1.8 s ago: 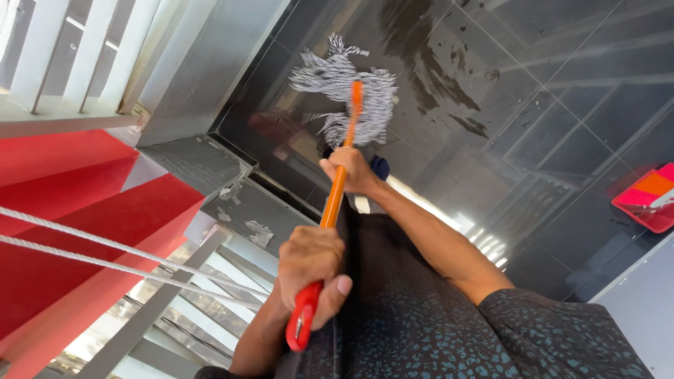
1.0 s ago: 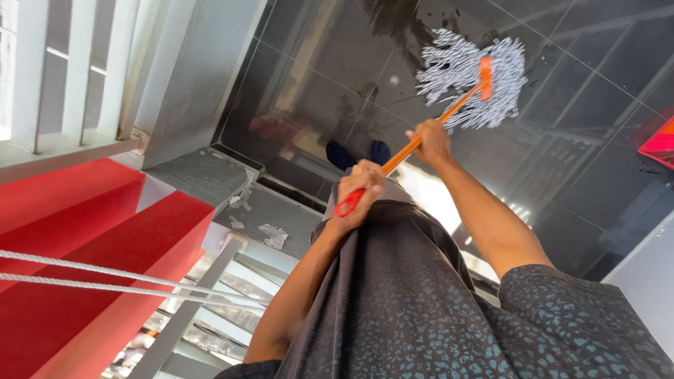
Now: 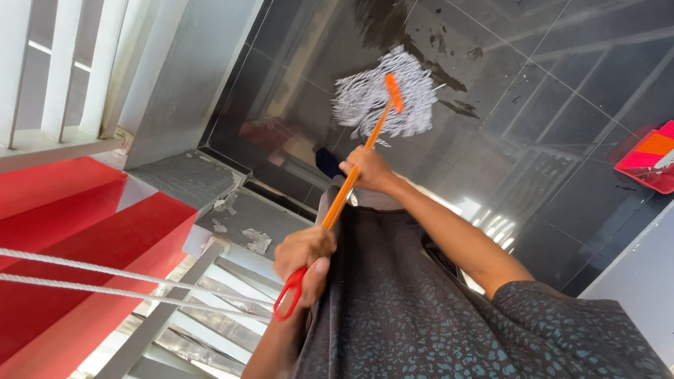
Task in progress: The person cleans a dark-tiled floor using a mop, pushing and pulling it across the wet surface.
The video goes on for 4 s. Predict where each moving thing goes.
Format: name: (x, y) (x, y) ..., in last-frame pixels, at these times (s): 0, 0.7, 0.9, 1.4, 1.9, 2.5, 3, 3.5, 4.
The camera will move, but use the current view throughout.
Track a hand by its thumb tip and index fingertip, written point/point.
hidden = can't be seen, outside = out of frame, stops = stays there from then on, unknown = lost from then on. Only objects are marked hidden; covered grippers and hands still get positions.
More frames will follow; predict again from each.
string mop with orange handle: (374, 135) (409, 109) (354, 125) (285, 155) (366, 79) (332, 74) (318, 72) (209, 143) (264, 104)
left hand: (323, 259)/(311, 270) (386, 213)/(371, 225) (357, 263)/(336, 277) (271, 304)/(275, 319) (337, 174)/(335, 188) (284, 156)/(281, 176) (274, 174)/(268, 189) (167, 242)/(166, 273) (244, 204)/(248, 229)
right hand: (340, 166)/(355, 170) (390, 125)/(400, 132) (339, 151)/(347, 156) (278, 193)/(296, 193) (361, 107)/(372, 102) (330, 98)/(342, 97) (311, 102)/(331, 102) (222, 183)/(244, 178) (273, 157)/(292, 154)

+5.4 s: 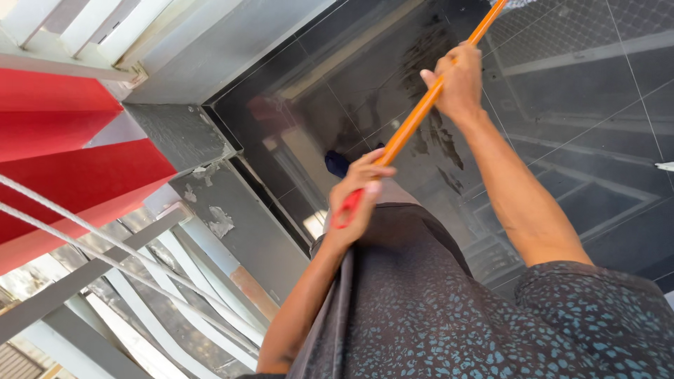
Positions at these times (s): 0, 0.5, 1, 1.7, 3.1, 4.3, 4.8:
string mop with orange handle: (463, 51) (411, 87) (331, 133) (398, 83) (430, 15) (353, 27) outside
left hand: (375, 186)/(382, 187) (403, 205)/(386, 217) (387, 279)/(341, 298) (328, 209)/(331, 218) (374, 103)/(366, 90) (270, 135)/(260, 121) (338, 86)/(334, 70)
right hand: (426, 77)/(441, 81) (387, 113)/(398, 113) (315, 157)/(331, 159) (369, 110)/(390, 110) (384, 76)/(393, 64) (312, 79)/(325, 73) (365, 61)/(374, 46)

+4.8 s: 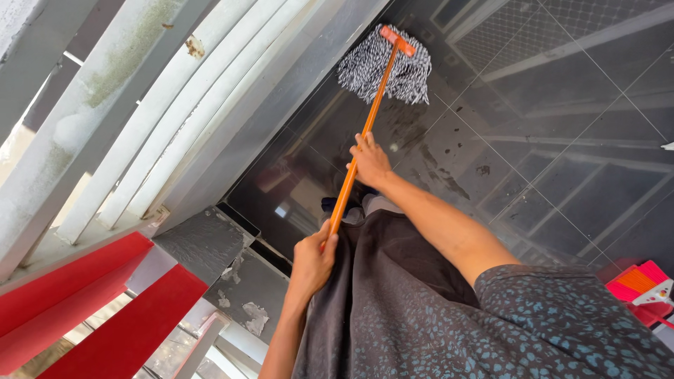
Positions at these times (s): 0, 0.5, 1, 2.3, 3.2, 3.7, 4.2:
string mop with orange handle: (369, 126) (376, 125) (356, 152) (333, 163) (362, 121) (299, 174) (317, 146)
left hand: (334, 233)/(328, 216) (342, 235)/(340, 213) (304, 293)/(300, 273) (271, 280)/(272, 256) (323, 202)/(320, 183) (223, 300)/(224, 273) (259, 248)/(258, 227)
right hand: (351, 167)/(355, 153) (351, 170)/(359, 155) (329, 222)/(329, 205) (309, 206)/(315, 186) (341, 158)/(352, 131) (250, 238)/(273, 208) (285, 192)/(297, 173)

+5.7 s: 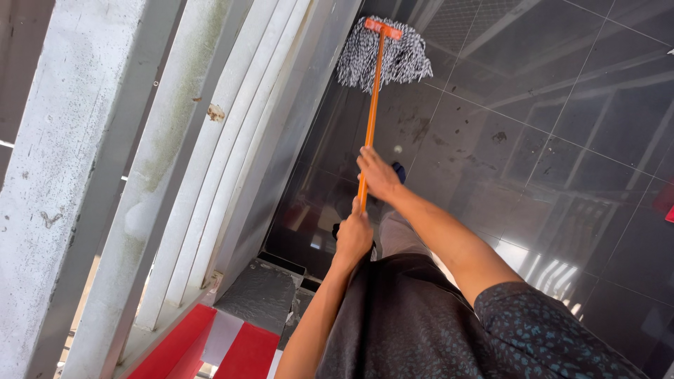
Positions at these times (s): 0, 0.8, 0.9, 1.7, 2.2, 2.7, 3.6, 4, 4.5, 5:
string mop with orange handle: (372, 121) (343, 171) (343, 177) (379, 98) (351, 161) (361, 137) (367, 155) (365, 149) (381, 113) (356, 160)
left hand: (367, 215)/(354, 196) (314, 299)/(305, 278) (313, 314)/(303, 294) (372, 188)/(359, 171) (326, 295)/(316, 274) (339, 243)/(329, 229) (341, 277)/(331, 261) (350, 266)/(337, 251) (379, 206)/(367, 174) (336, 277)/(327, 246)
right hand: (361, 176)/(361, 158) (313, 255)/(323, 228) (315, 261)/(326, 248) (363, 149)/(372, 122) (323, 240)/(334, 215) (386, 188)/(379, 180) (357, 208)/(348, 195) (356, 205)/(352, 179) (367, 168)/(372, 141) (345, 218)/(345, 210)

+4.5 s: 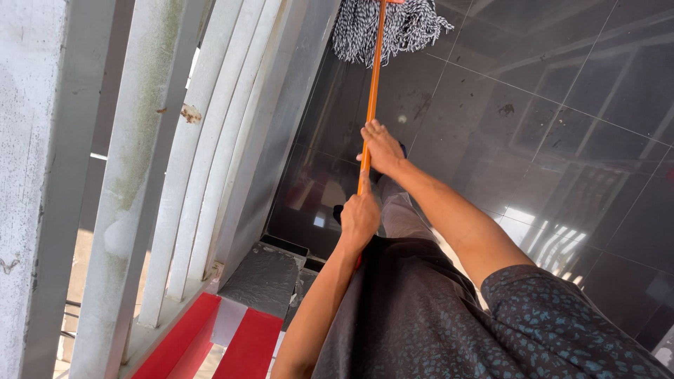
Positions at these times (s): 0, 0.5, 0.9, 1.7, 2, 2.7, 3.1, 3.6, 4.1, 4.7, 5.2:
string mop with orange handle: (373, 101) (346, 154) (365, 89) (341, 165) (342, 154) (369, 68) (366, 109) (390, 37) (346, 122) (341, 124) (352, 95)
left hand: (371, 203)/(358, 169) (328, 276)/(318, 245) (351, 174)/(344, 150) (316, 288)/(308, 258) (328, 265)/(314, 238) (356, 150)/(348, 122) (339, 233)/(329, 204) (378, 140)/(370, 104) (326, 234)/(318, 201) (331, 235)/(321, 202) (336, 186)/(332, 164)
right hand: (360, 159)/(365, 130) (337, 214)/(338, 205) (368, 154)/(372, 153) (374, 180)/(373, 161) (363, 195)/(364, 201) (404, 173)/(399, 156) (397, 140)/(408, 154) (375, 106)/(370, 99) (341, 185)/(324, 174) (327, 188)/(333, 178) (340, 145)/(350, 117)

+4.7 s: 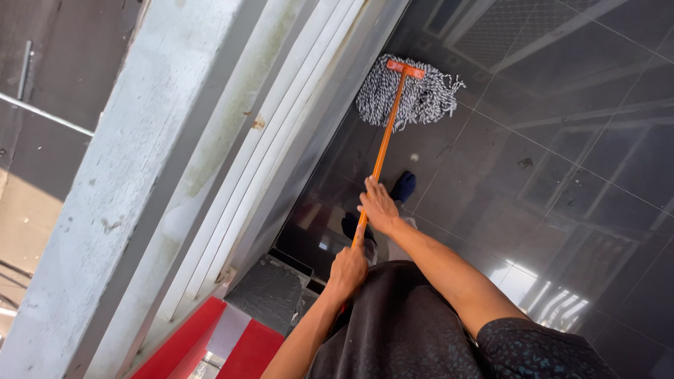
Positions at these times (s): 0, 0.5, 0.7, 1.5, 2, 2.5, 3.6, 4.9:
string mop with orange handle: (382, 152) (396, 128) (386, 150) (390, 152) (428, 117) (379, 173) (456, 126) (489, 61)
left hand: (360, 255)/(354, 222) (373, 208)/(371, 187) (357, 244)/(355, 222) (350, 249)/(343, 227) (400, 193)/(399, 206) (322, 285)/(333, 292) (453, 190)/(440, 205) (444, 115)/(433, 109)
right hand: (357, 210)/(365, 202) (375, 172)/(388, 147) (359, 204)/(368, 178) (363, 204)/(367, 176) (406, 156)/(415, 144) (350, 203)/(355, 191) (455, 152)/(447, 151) (442, 130)/(442, 159)

